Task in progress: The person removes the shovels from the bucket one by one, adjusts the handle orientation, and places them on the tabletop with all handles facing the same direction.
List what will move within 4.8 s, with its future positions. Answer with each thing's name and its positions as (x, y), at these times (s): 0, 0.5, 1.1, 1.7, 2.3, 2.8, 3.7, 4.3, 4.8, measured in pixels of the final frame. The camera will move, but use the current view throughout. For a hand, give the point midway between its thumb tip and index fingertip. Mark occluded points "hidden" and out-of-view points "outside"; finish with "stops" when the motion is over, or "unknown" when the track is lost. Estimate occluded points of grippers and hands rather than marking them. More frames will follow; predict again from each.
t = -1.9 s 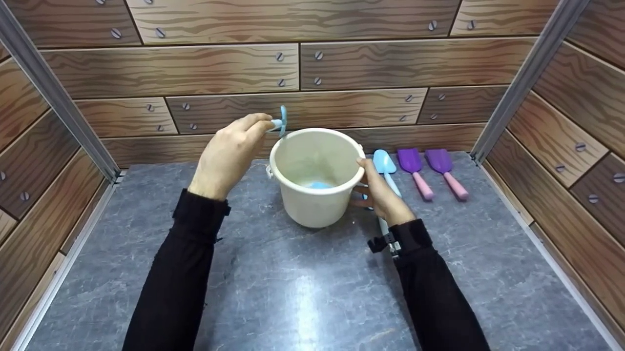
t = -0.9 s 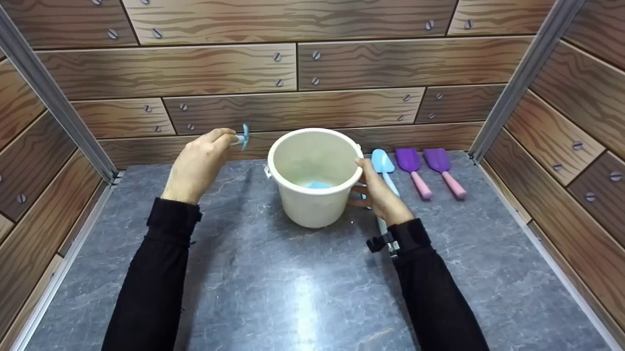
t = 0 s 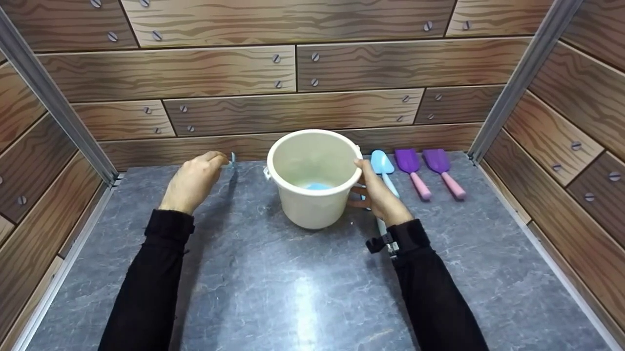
light blue square-blade shovel: (230, 162) (227, 172) (227, 174) (227, 178) stops
left hand: (236, 170) (232, 177) (234, 185) (240, 195) (243, 209) (244, 209) (257, 171) (274, 161) (298, 162)

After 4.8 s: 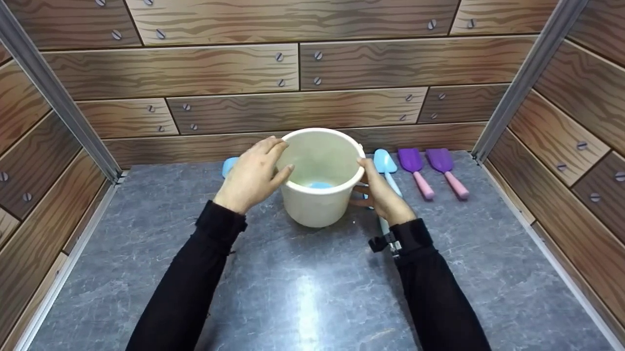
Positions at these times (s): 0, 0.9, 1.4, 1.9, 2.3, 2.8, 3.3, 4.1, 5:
green leaf-shaped shovel with wooden handle: hidden hidden hidden hidden hidden hidden hidden (314, 177) (319, 165)
left hand: (301, 160) (331, 179) (331, 192) (336, 191) (339, 189) (336, 194) (335, 191) (326, 169) (328, 162)

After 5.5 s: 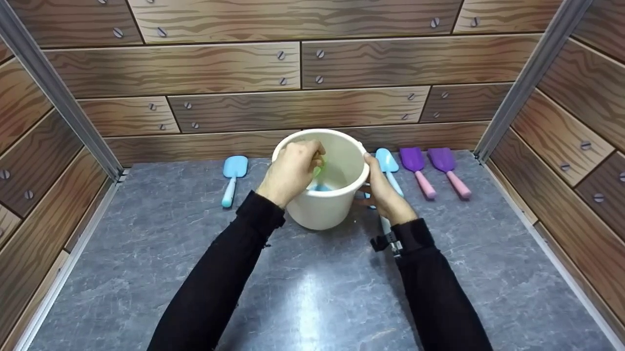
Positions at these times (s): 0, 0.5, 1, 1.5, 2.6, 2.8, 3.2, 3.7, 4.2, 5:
green leaf-shaped shovel with wooden handle: (317, 166) (321, 157) (322, 154) (316, 141) (277, 125) (267, 125) (247, 130) (230, 142) (217, 150) (202, 169)
left hand: (331, 162) (328, 158) (329, 156) (323, 148) (278, 135) (268, 135) (251, 142) (236, 154) (224, 161) (210, 175)

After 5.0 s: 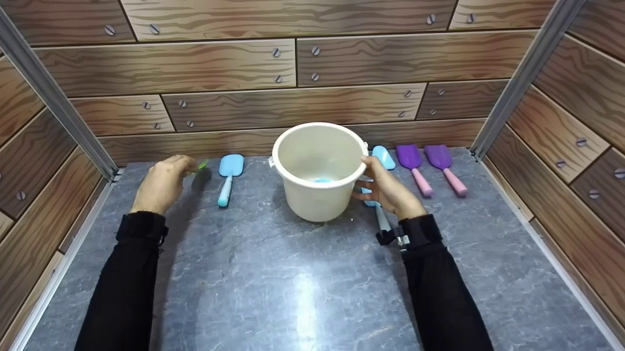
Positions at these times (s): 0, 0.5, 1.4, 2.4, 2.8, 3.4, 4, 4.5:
green leaf-shaped shovel with wooden handle: (197, 168) (191, 172) (188, 172) (184, 177) stops
left hand: (206, 174) (200, 180) (199, 189) (192, 204) (192, 208) (210, 173) (235, 155) (265, 145)

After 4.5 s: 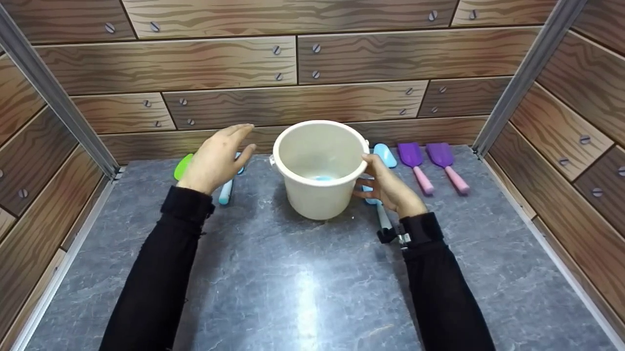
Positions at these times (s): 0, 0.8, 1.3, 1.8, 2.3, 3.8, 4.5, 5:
small light blue shovel: (323, 178) (323, 178) (323, 178) (323, 178) hidden (322, 171) (315, 157) (310, 149)
left hand: (266, 142) (317, 155) (331, 166) (339, 182) (335, 185) (333, 167) (327, 157) (323, 151)

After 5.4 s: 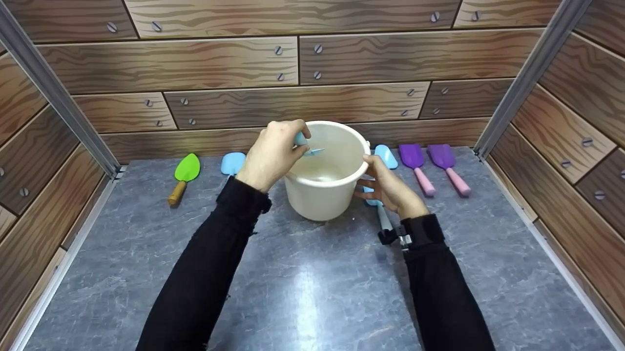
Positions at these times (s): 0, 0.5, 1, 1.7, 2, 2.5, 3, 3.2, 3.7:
small light blue shovel: (306, 147) (294, 144) (284, 143) (255, 155) (247, 164) (240, 177) (242, 191) (243, 196) (246, 203)
left hand: (318, 148) (304, 147) (292, 151) (265, 166) (257, 178) (251, 192) (255, 203) (256, 207) (258, 213)

